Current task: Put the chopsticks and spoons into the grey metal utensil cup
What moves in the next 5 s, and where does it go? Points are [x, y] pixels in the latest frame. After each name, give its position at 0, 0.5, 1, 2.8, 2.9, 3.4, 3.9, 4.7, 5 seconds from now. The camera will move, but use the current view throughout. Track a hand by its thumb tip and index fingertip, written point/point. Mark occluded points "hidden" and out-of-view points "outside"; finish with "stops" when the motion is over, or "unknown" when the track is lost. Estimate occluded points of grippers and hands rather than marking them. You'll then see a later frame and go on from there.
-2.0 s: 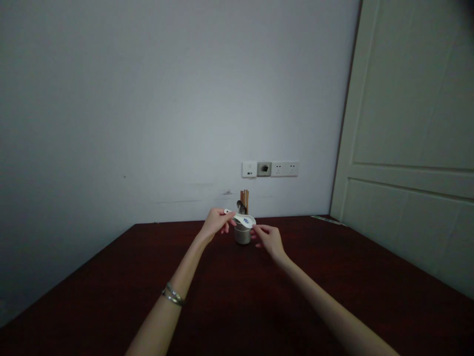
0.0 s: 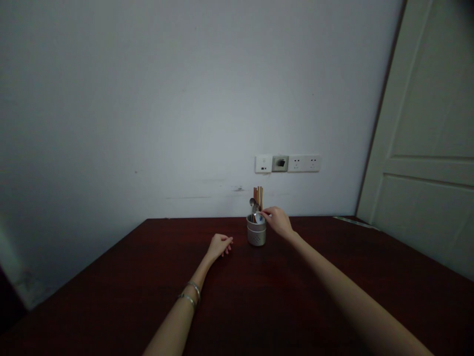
right hand: [262, 213]/[262, 215] [263, 216]/[263, 218] [267, 216]/[266, 214] [259, 241]/[262, 226] stops

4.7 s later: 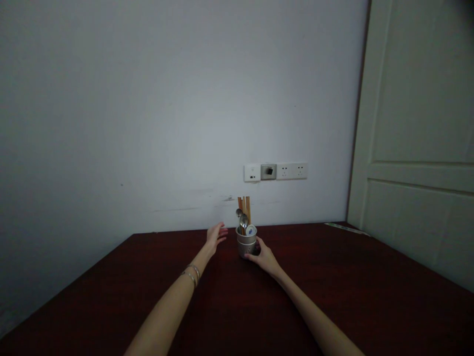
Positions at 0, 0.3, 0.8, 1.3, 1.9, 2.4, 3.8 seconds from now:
white ceramic soup spoon: [251, 230] [251, 230] [251, 230] [251, 230] [251, 230] [251, 230] [182, 240]
grey metal utensil cup: [247, 244] [246, 244] [247, 244] [247, 244] [247, 244] [247, 244] [179, 257]
slim metal spoon with white handle: [238, 213] [238, 213] [238, 213] [238, 213] [238, 213] [238, 213] [167, 223]
large steel tablespoon: [243, 222] [243, 222] [243, 222] [243, 222] [243, 222] [243, 222] [173, 232]
bunch of wooden chopsticks: [246, 210] [246, 210] [246, 210] [246, 210] [246, 210] [246, 210] [177, 217]
left hand: [222, 223]/[224, 225] [214, 234]/[217, 238] [215, 239]/[218, 246] [214, 243]/[217, 245] [218, 248]/[221, 251] [239, 244]/[228, 232] [184, 251]/[178, 242]
right hand: [247, 256]/[252, 237] [247, 257]/[253, 235] [263, 252]/[262, 240] [281, 261]/[280, 255] stops

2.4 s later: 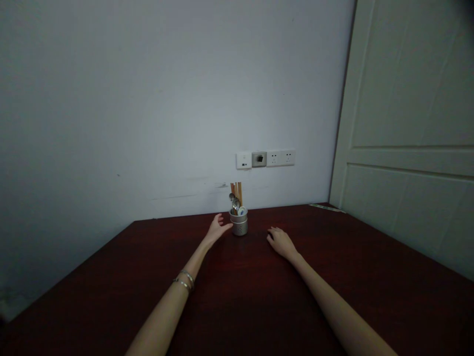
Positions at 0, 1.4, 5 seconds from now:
white ceramic soup spoon: [242, 212] [180, 221] [144, 243]
grey metal utensil cup: [239, 223] [178, 236] [145, 263]
slim metal spoon with white handle: [232, 197] [167, 207] [125, 231]
large steel tablespoon: [236, 204] [172, 214] [136, 238]
bunch of wooden chopsticks: [238, 194] [174, 202] [123, 218]
left hand: [231, 223]/[222, 214] [182, 230]/[177, 223] [137, 244]/[137, 246]
right hand: [268, 235]/[268, 231] [269, 237]/[269, 232] [143, 238]/[140, 235]

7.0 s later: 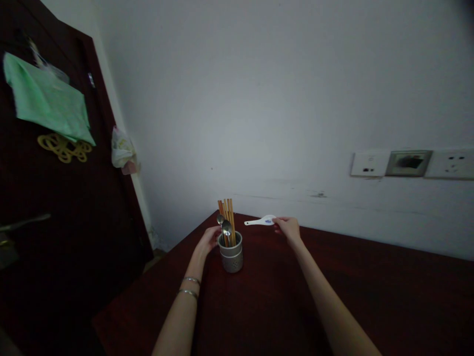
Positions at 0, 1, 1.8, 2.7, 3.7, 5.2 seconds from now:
white ceramic soup spoon: [261, 222] [263, 239] stops
slim metal spoon with white handle: [221, 222] [221, 222] [221, 220] [224, 223] [223, 223] [246, 213]
left hand: [224, 228]/[224, 230] [215, 219]/[216, 218] [206, 207]/[209, 208] [225, 221]/[227, 218] [221, 213]/[225, 215] [216, 192]/[216, 189]
right hand: [273, 219]/[273, 220] [274, 236]/[274, 234] [275, 239]/[276, 240] [260, 219]/[256, 217] [254, 222]/[250, 219] [247, 221]/[246, 219]

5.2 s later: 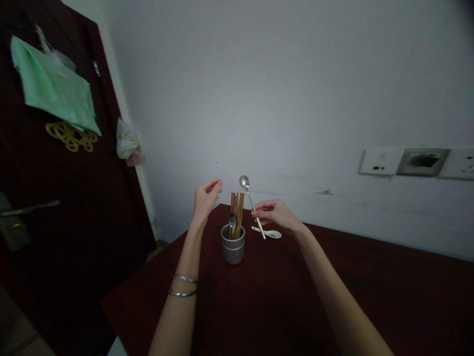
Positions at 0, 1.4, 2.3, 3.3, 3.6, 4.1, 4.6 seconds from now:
large steel tablespoon: [233, 222] [233, 222] [229, 221] [230, 222] [229, 223] [231, 211] [243, 218]
left hand: [222, 184]/[222, 181] [235, 208]/[237, 210] [231, 208]/[232, 212] [227, 213]/[229, 212] [227, 214]/[228, 216] [219, 190]/[221, 191] [234, 186]/[235, 184]
right hand: [252, 214]/[251, 212] [251, 217]/[252, 217] [236, 224]/[240, 222] [255, 208]/[253, 210] [258, 218]/[255, 221] [252, 219]/[248, 216] [243, 225]/[244, 226]

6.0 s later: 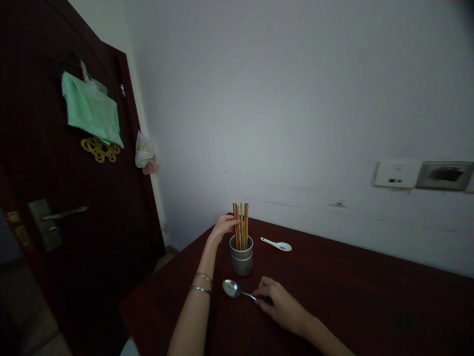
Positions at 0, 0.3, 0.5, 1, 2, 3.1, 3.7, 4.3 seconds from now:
large steel tablespoon: [244, 293] [253, 300] stops
brown wooden chopstick: [236, 223] [235, 224] [234, 223] [226, 208] [204, 283] [167, 287] [171, 284] [171, 284]
brown wooden chopstick: [238, 223] [237, 224] [235, 223] [227, 208] [206, 288] [214, 329] stops
left hand: [242, 221]/[242, 221] [241, 219]/[242, 221] [238, 217]/[239, 219] [227, 193]/[227, 193] [213, 249]/[212, 253] [194, 257]/[189, 260] [220, 220]/[218, 215] [244, 223]/[247, 220]
right hand: [258, 302]/[253, 304] [262, 285]/[258, 292] [265, 278]/[260, 286] [267, 281]/[260, 285] [206, 284]/[208, 274] [215, 313]/[214, 310] [265, 243]/[263, 244] [255, 230]/[254, 225]

